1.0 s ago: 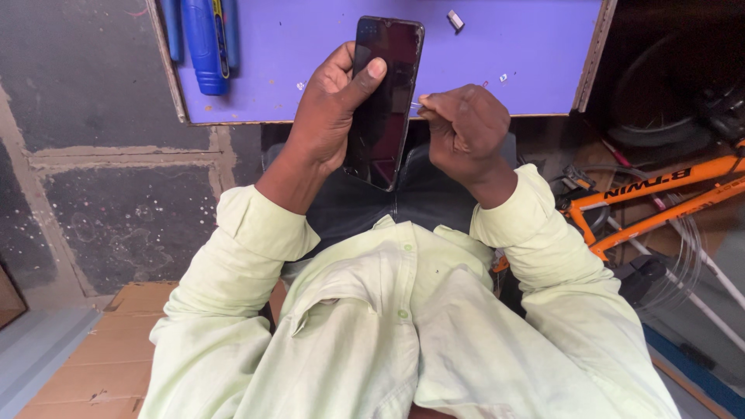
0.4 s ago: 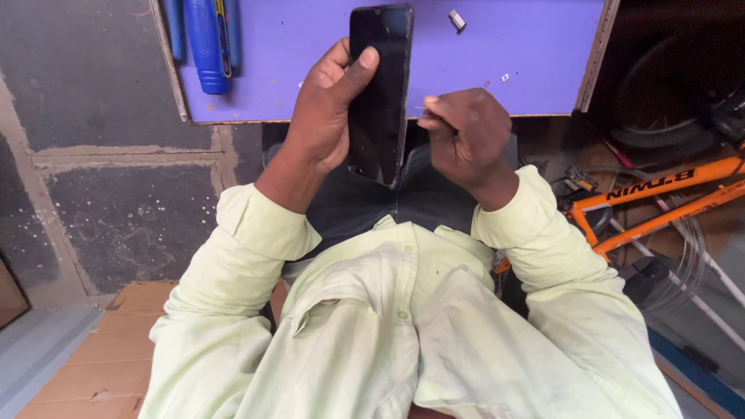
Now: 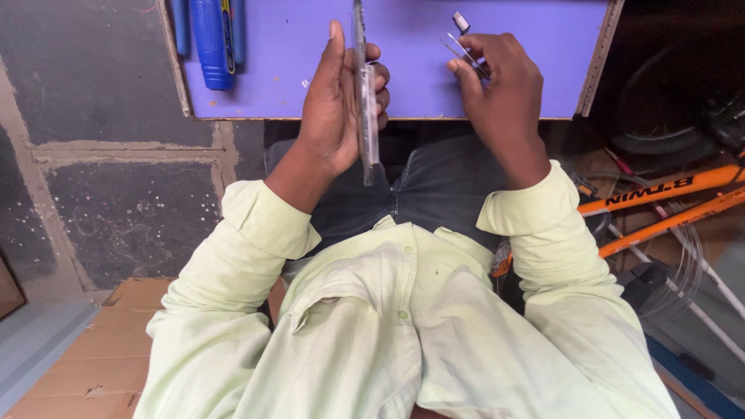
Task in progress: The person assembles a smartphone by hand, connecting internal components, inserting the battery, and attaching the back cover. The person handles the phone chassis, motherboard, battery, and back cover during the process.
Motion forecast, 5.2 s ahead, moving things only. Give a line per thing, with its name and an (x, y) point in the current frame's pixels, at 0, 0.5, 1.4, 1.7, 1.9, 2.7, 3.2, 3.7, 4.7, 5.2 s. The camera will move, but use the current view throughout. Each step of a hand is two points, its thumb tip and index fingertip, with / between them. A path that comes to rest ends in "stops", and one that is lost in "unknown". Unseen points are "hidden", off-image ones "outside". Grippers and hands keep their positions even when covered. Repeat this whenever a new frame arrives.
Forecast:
smartphone with exposed battery: (364, 93) (350, 84) (363, 55) (362, 53) (367, 51) (361, 45) (377, 48) (411, 81) (409, 105) (408, 111)
metal tweezers: (467, 57) (403, 44) stops
black phone back frame: hidden hidden hidden hidden hidden outside (459, 116) (415, 76) (410, 103) (409, 108)
left hand: (328, 29)/(380, 54) (283, 30)/(389, 28) (345, 41)/(358, 30) (306, 33)/(349, 16) (317, 40)/(355, 19) (322, 36)/(352, 19) (342, 28)/(378, 19) (368, 49)/(411, 52) (396, 67)/(406, 83) (387, 68)/(406, 83)
right hand: (452, 61)/(465, 36) (473, 41)/(485, 29) (408, 100)/(406, 81) (420, 79)/(426, 58) (427, 44)/(452, 14) outside (544, 57)/(536, 40) (462, 5)/outside (449, 49)/(448, 37) (455, 58)/(442, 54)

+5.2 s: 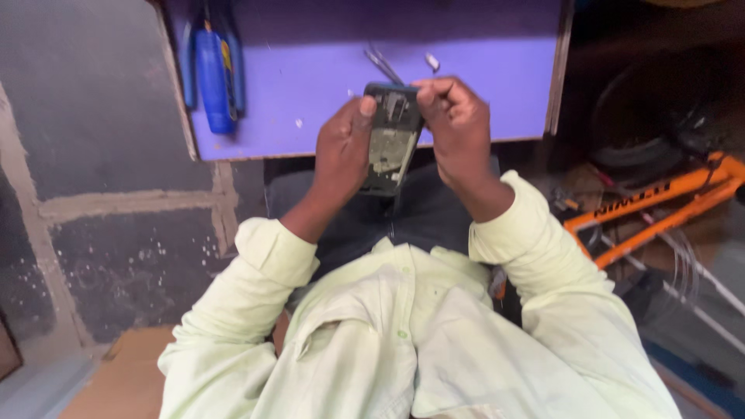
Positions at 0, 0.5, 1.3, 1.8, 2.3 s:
smartphone with exposed battery: (389, 141) (387, 144) (374, 128) (373, 131) (345, 114)
black phone back frame: (390, 139) (387, 141) (373, 125) (372, 130) (345, 112)
left hand: (368, 106)/(386, 118) (391, 112)/(384, 108) (380, 105)/(362, 81) (379, 107)/(364, 88) (350, 85)/(334, 69)
right hand: (425, 95)/(414, 93) (416, 110)/(410, 97) (400, 116)/(395, 101) (398, 118)/(395, 108) (389, 128)/(379, 124)

